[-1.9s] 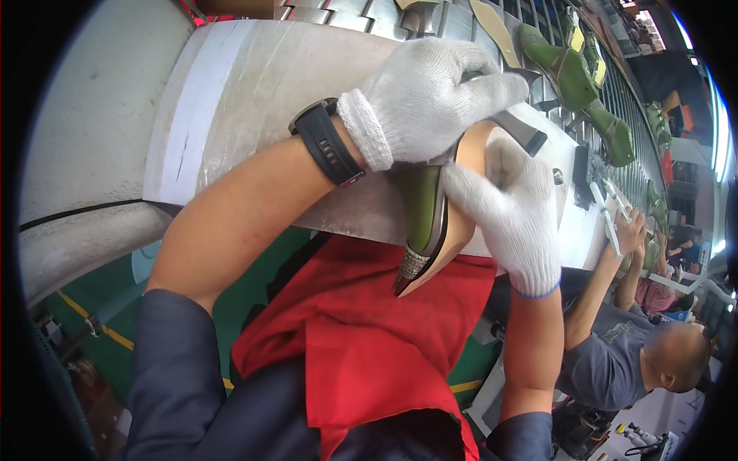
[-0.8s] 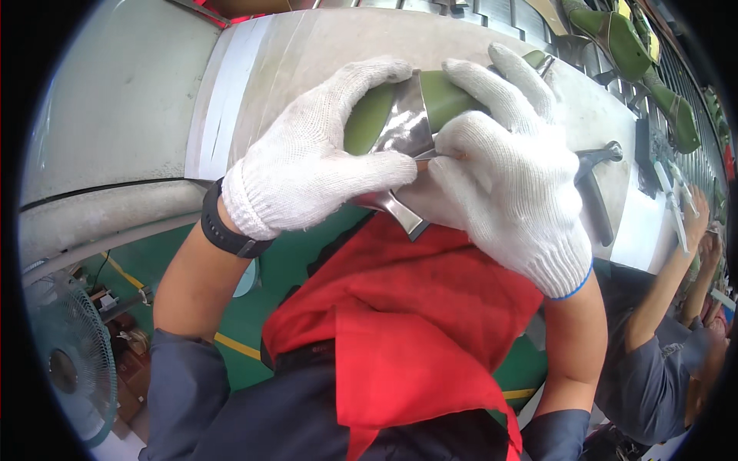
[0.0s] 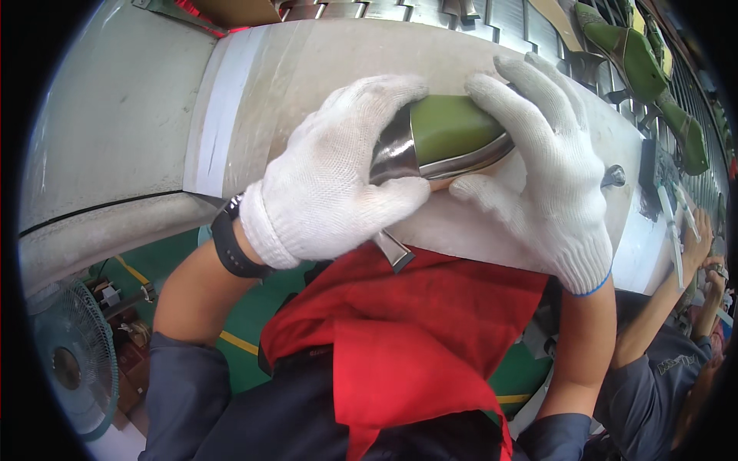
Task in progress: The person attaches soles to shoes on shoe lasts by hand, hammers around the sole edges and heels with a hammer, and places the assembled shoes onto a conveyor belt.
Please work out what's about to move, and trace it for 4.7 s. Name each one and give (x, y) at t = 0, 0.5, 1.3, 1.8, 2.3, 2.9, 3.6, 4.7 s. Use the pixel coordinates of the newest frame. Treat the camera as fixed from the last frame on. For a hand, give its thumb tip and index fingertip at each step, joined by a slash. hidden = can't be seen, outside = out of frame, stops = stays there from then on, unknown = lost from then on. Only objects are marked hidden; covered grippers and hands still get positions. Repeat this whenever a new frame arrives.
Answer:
silver heeled sandal on green last: (432, 144) (450, 132) (484, 145) (495, 143) (488, 143) (485, 144) (443, 136) (439, 140)
dark metal cobbler's hammer: (611, 177) (611, 177) (586, 206) (623, 154) (614, 161) (492, 261) (437, 253) (587, 113)
left hand: (400, 176)/(411, 82) (432, 161)/(423, 75) (470, 176)/(533, 76) (456, 188)/(521, 75) (465, 173)/(522, 67) (466, 167)/(513, 68) (444, 130)/(467, 84) (464, 156)/(461, 76)
right hand: (473, 173)/(484, 81) (546, 160)/(587, 119) (547, 193)/(552, 164) (571, 155)/(574, 118) (573, 156)/(572, 122) (457, 222)/(478, 186) (405, 236)/(428, 192) (568, 79)/(556, 69)

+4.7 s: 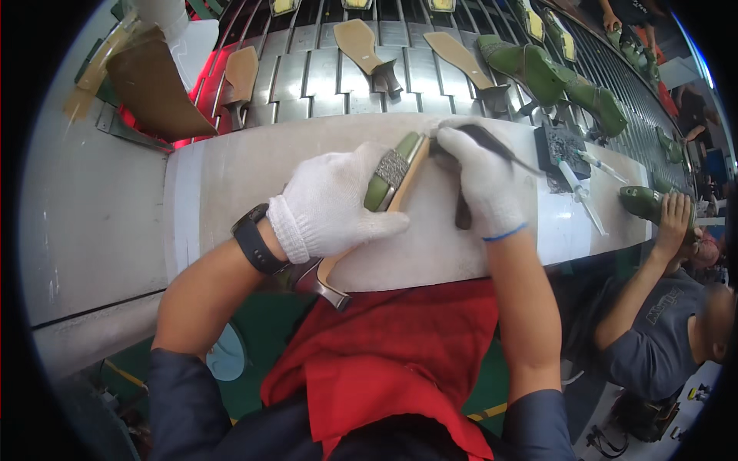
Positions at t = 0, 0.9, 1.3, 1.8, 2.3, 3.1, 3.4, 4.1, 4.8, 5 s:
silver heeled sandal on green last: (371, 207) (380, 251) (311, 279) (311, 236) (306, 233) (305, 231) (300, 234) (333, 254) stops
dark metal cobbler's hammer: (475, 144) (598, 288) (448, 360) (431, 285) (404, 325) (401, 243) (375, 194) (415, 231) (402, 198) (399, 192)
left hand: (392, 214)/(375, 154) (435, 267)/(475, 176) (370, 358)/(361, 330) (341, 277)/(320, 256) (333, 282)/(327, 267) (337, 279)/(325, 273) (341, 288)/(310, 270) (321, 221)/(316, 169) (321, 227)/(332, 175) (314, 221)/(333, 180)
right hand: (454, 125)/(445, 120) (552, 336)/(549, 195) (399, 375)/(382, 338) (393, 296)/(388, 266) (364, 331)/(352, 306) (357, 262)/(361, 237) (319, 208)/(315, 208) (420, 197)/(389, 204) (403, 164)/(382, 175) (394, 148)/(372, 171)

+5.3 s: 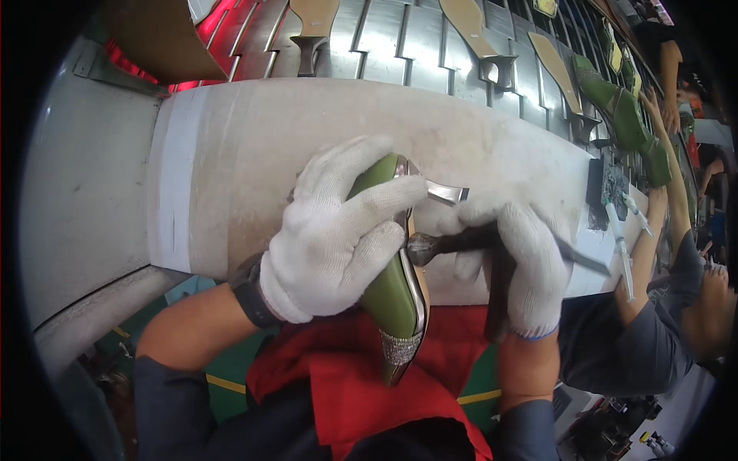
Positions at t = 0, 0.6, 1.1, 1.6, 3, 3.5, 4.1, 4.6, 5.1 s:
silver heeled sandal on green last: (394, 271) (389, 275) (387, 260) (389, 114) (418, 3) stops
dark metal cobbler's hammer: (494, 240) (486, 246) (498, 329) (508, 225) stops
sandal on green last with glued underside: (612, 52) (612, 52) (612, 52) (612, 52) (612, 52) (612, 52) (611, 35) (622, 22) outside
tan sole with silver heel: hidden hidden hidden hidden hidden (610, 101) (615, 50) (621, 35) outside
left hand: (378, 222)/(415, 179) (391, 261)/(414, 187) (375, 328)/(431, 265) (317, 22)/(440, 68) (468, 217)/(475, 193) (447, 238)/(458, 217) (439, 273)/(452, 235) (438, 266)/(456, 226) (397, 202)/(410, 150)
right hand: (518, 200)/(464, 213) (490, 217)/(451, 220) (498, 330)/(480, 316) (388, 259)/(499, 212) (661, 134)/(659, 133) (633, 123)/(633, 129) (610, 56)/(629, 63) (624, 48)/(638, 37) (507, 65)/(510, 35)

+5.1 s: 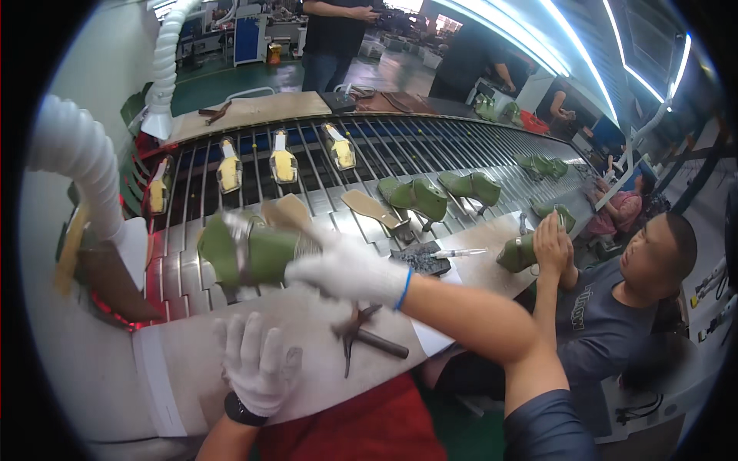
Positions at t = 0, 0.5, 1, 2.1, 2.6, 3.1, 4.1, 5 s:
sandal on green last with glued underside: (256, 251) (205, 375) (204, 372) (211, 387) (219, 412) (227, 413) (228, 427) (195, 403)
tan sole with silver heel: (294, 221) (282, 313) (290, 311) (349, 421) (305, 428) (284, 425) (267, 447) (271, 373)
left hand: (292, 348)/(274, 326) (235, 388)/(202, 356) (192, 374)/(188, 341) (172, 368)/(185, 331) (249, 395)/(253, 352) (268, 438)/(250, 365) (220, 417)/(241, 399) (247, 387)/(229, 322)
right hand: (294, 273)/(301, 243) (277, 306)/(281, 296) (289, 320)/(291, 332) (360, 424)/(350, 417) (305, 436)/(287, 420) (302, 429)/(286, 428) (284, 451)/(281, 455) (283, 363)/(273, 348)

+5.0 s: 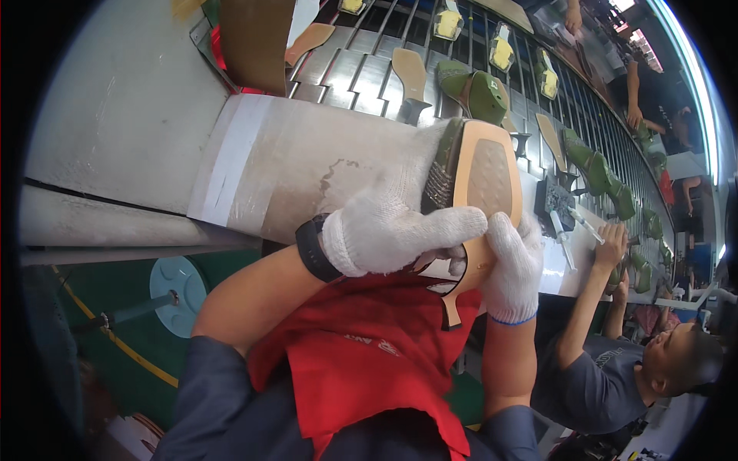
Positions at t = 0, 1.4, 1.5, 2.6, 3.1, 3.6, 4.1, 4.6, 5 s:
sandal on green last with glued underside: (444, 196) (339, 229) (340, 229) (345, 240) (398, 236) (331, 230) (313, 218) (316, 209) (346, 206)
tan sole with silver heel: (480, 213) (295, 246) (296, 246) (339, 279) (415, 220) (345, 256) (320, 249) (327, 229) (368, 213)
left hand: (479, 212)/(483, 138) (315, 231)/(288, 167) (324, 243)/(290, 170) (309, 213)/(327, 145) (295, 158)/(338, 157) (317, 145)/(363, 166) (274, 143)/(352, 174) (297, 107)/(362, 145) (382, 117)/(396, 128)
right hand: (495, 210)/(469, 191) (340, 284)/(354, 283) (338, 283)/(352, 284) (361, 305)/(387, 306) (500, 228)/(483, 210) (353, 220)/(350, 170) (334, 229)/(327, 193) (340, 191)/(332, 157) (380, 164)/(386, 143)

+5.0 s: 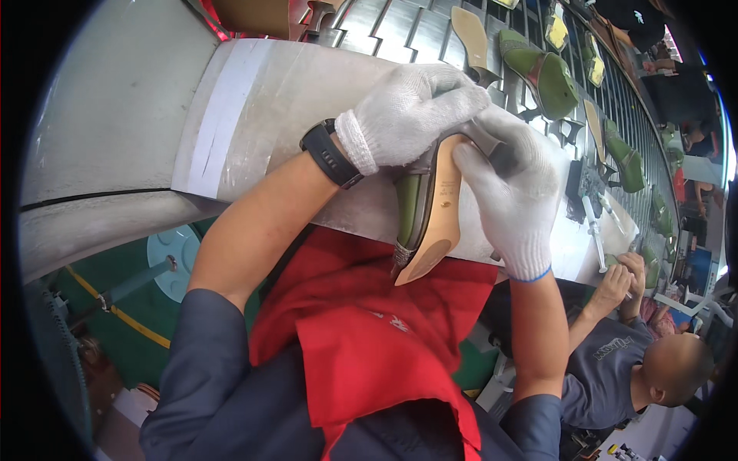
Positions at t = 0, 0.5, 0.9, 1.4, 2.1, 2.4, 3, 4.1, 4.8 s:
dark metal cobbler's hammer: (539, 212) (539, 212) (539, 212) (539, 212) (539, 212) (539, 212) (539, 212) (539, 212) (522, 222)
sandal on green last with glued underside: (417, 190) (423, 188) (423, 187) (424, 192) (423, 186) (395, 163) (408, 180) (419, 173) (442, 175)
tan sole with silver heel: (444, 202) (447, 208) (448, 203) (447, 210) (442, 212) (421, 185) (416, 208) (435, 200) (460, 186)
left hand: (473, 91)/(479, 104) (482, 102)/(487, 104) (481, 101)/(482, 101) (480, 97)/(478, 97) (465, 135)/(466, 98) (383, 197)/(353, 140) (394, 217)/(397, 135) (406, 199)/(411, 128) (462, 202)/(475, 121)
right hand: (464, 146)/(474, 123) (440, 142)/(450, 110) (448, 161)/(455, 152) (438, 150)/(451, 128) (428, 159)/(441, 130) (435, 195)/(461, 139) (446, 194)/(444, 154) (439, 194)/(460, 124) (517, 221)/(529, 197)

